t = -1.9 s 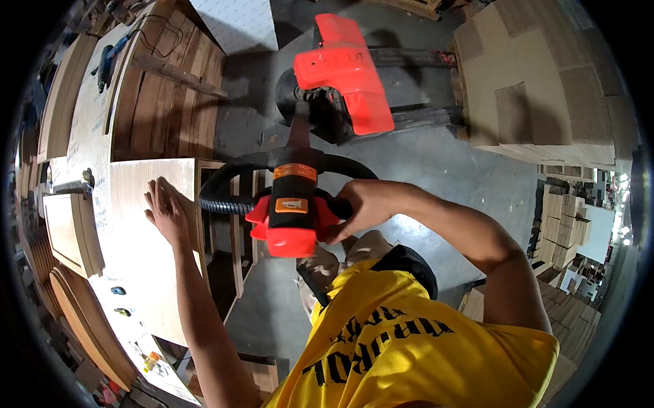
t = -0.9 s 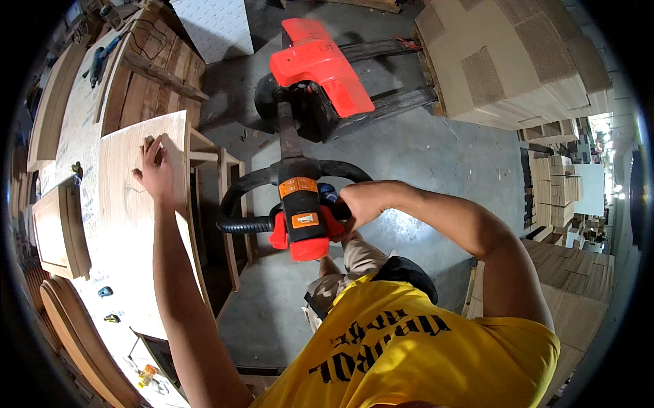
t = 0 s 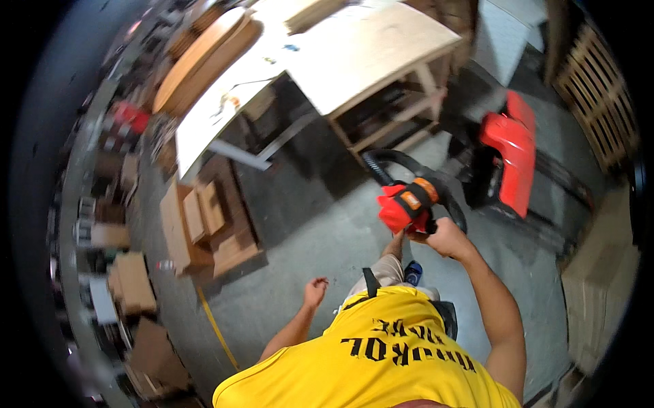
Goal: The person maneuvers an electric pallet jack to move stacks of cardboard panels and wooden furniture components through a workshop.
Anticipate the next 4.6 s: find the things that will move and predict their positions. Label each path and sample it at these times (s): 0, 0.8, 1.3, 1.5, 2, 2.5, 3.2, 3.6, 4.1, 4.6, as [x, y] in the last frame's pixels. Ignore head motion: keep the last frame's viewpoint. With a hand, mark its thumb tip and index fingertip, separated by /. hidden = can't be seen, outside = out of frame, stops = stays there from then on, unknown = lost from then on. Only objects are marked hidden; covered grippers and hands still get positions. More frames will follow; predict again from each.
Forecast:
red electric pallet jack: [501, 165] [447, 232] [412, 269] [418, 262] [435, 298] [388, 329] [348, 346] [340, 364] [346, 367] [335, 367]
left hand: [323, 283]/[326, 280] [302, 307]/[302, 301] [291, 300]/[291, 296] [283, 319]/[286, 321] [278, 353]/[280, 350] [275, 327]/[278, 323] [271, 336]/[277, 332] [259, 330]/[267, 329] [254, 324]/[261, 326] [251, 325]/[258, 327]
right hand: [414, 238]/[425, 239] [396, 289]/[412, 294] [376, 328]/[385, 323] [366, 317]/[380, 317] [334, 336]/[355, 334] [305, 364]/[319, 363] [298, 386]/[308, 378] [290, 383]/[299, 377] [280, 379]/[291, 372] [271, 380]/[290, 375]

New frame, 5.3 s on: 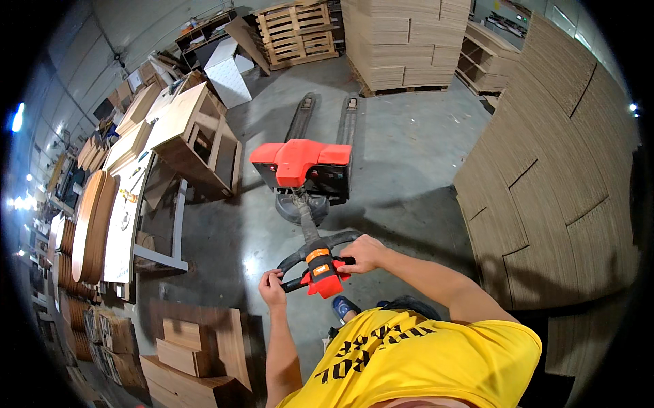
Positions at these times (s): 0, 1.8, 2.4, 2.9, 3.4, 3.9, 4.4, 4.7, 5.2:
red electric pallet jack: [299, 167] [287, 137] [269, 107] [253, 93] [248, 82] [244, 67] [237, 62] [238, 59] [250, 51]
left hand: [273, 274]/[280, 271] [297, 225]/[303, 230] [270, 174]/[275, 180] [249, 135]/[251, 142] [249, 99]/[253, 106] [231, 77]/[235, 82] [226, 69]/[229, 74] [221, 62]/[223, 67] [205, 54]/[209, 61]
right hand: [341, 271]/[352, 260] [345, 210]/[355, 207] [309, 161]/[317, 156] [283, 127]/[291, 127] [281, 84]/[286, 85] [257, 61]/[260, 64] [250, 55]/[258, 59] [243, 51]/[252, 56] [221, 50]/[223, 59]

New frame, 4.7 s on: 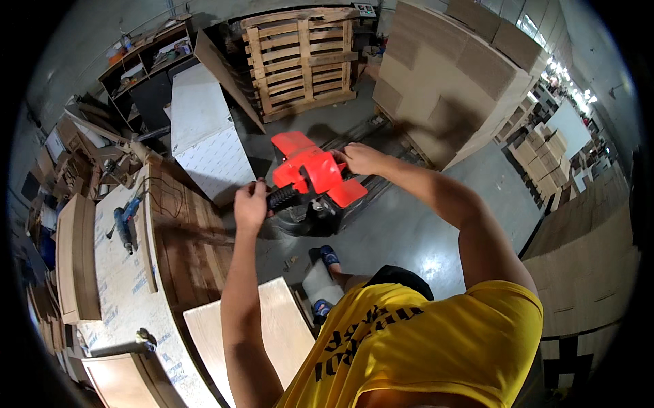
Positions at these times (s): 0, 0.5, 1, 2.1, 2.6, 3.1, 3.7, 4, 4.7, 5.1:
red electric pallet jack: [315, 173] [303, 127] [302, 113] [327, 82] [333, 82] [351, 97] [348, 87] [344, 84] stops
left hand: [261, 181]/[267, 192] [176, 128]/[186, 142] [190, 79]/[195, 91] [270, 77]/[265, 84] [265, 89]/[263, 95] [272, 78]/[273, 85] [281, 76]/[281, 82] [280, 74]/[280, 81] stops
right hand: [331, 154]/[342, 162] [235, 130]/[246, 157] [216, 95]/[207, 116] [301, 90]/[302, 112] [288, 106]/[295, 120] [294, 96]/[297, 104] [295, 83]/[306, 92] stops

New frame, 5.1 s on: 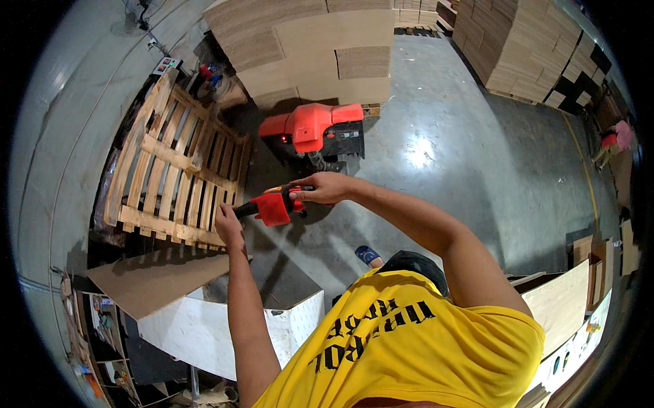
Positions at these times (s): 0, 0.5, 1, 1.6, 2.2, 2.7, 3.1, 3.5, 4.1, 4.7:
red electric pallet jack: [312, 130] [311, 129] [310, 129] [310, 129] [307, 130] [306, 127] [306, 119] [292, 115] [287, 107] [291, 103]
pallet stacked with tan panels: [307, 53] [307, 53] [307, 53] [307, 53] [307, 53] [286, 38] [284, 16] [248, 34] [236, 34] [243, 32]
left hand: [223, 202]/[232, 207] [223, 202]/[232, 207] [224, 201]/[233, 206] [224, 201]/[232, 206] [224, 201]/[233, 207] [225, 208]/[232, 213] [234, 198]/[238, 212] [253, 198]/[259, 205] [231, 166]/[236, 168] [231, 165]/[237, 167]
right hand: [293, 198]/[294, 188] [292, 198]/[294, 184] [292, 195]/[296, 184] [292, 191]/[296, 182] [292, 198]/[290, 190] [294, 203]/[289, 194] [291, 205]/[298, 196] [305, 204]/[313, 190] [258, 182]/[260, 167] [260, 183]/[263, 167]

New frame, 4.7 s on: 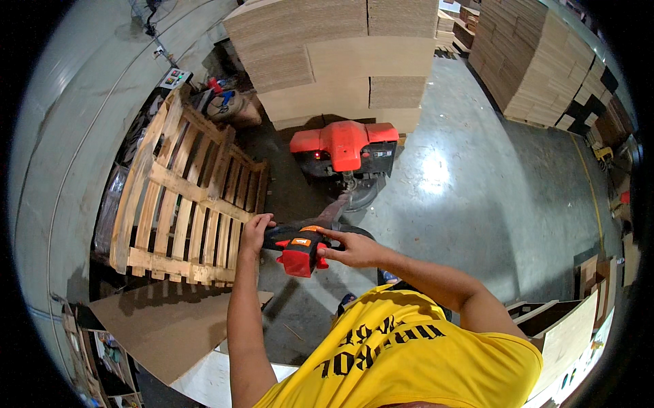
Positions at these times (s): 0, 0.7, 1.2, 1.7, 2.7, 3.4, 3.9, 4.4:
red electric pallet jack: [344, 148] [344, 146] [344, 145] [343, 145] [343, 145] [344, 146] [342, 145] [359, 140]
pallet stacked with tan panels: [335, 63] [337, 64] [336, 62] [336, 59] [336, 58] [337, 59] [334, 58] [374, 50]
right hand: [321, 253]/[317, 228] [316, 250]/[314, 226] [309, 247]/[315, 223] [307, 247]/[312, 224] [319, 246]/[310, 236] [318, 242]/[306, 229] [313, 236]/[319, 237] [327, 233]/[331, 233]

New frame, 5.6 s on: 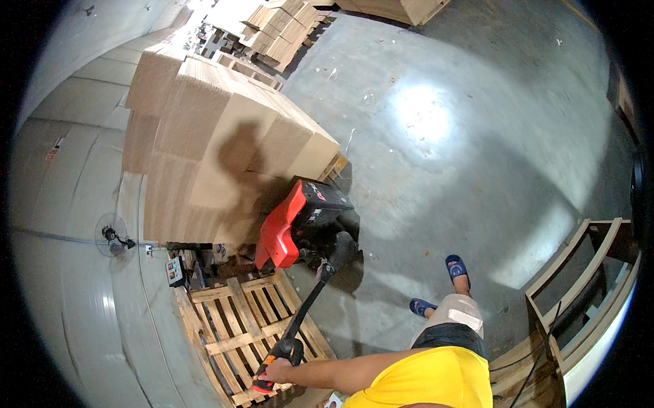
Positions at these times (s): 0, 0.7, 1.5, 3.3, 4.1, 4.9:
red electric pallet jack: [296, 224] [293, 221] [294, 224] [271, 270] [266, 263] [265, 267]
pallet stacked with tan panels: [227, 148] [224, 148] [228, 156] [208, 238] stops
left hand: [301, 350]/[303, 351] [309, 353]/[310, 354] [327, 370]/[327, 370] [286, 326]/[284, 331] stops
right hand: [262, 379]/[280, 375] [268, 370]/[265, 368] [263, 351]/[280, 335] [296, 313]/[317, 300] [284, 313]/[293, 313] [290, 320]/[315, 314]

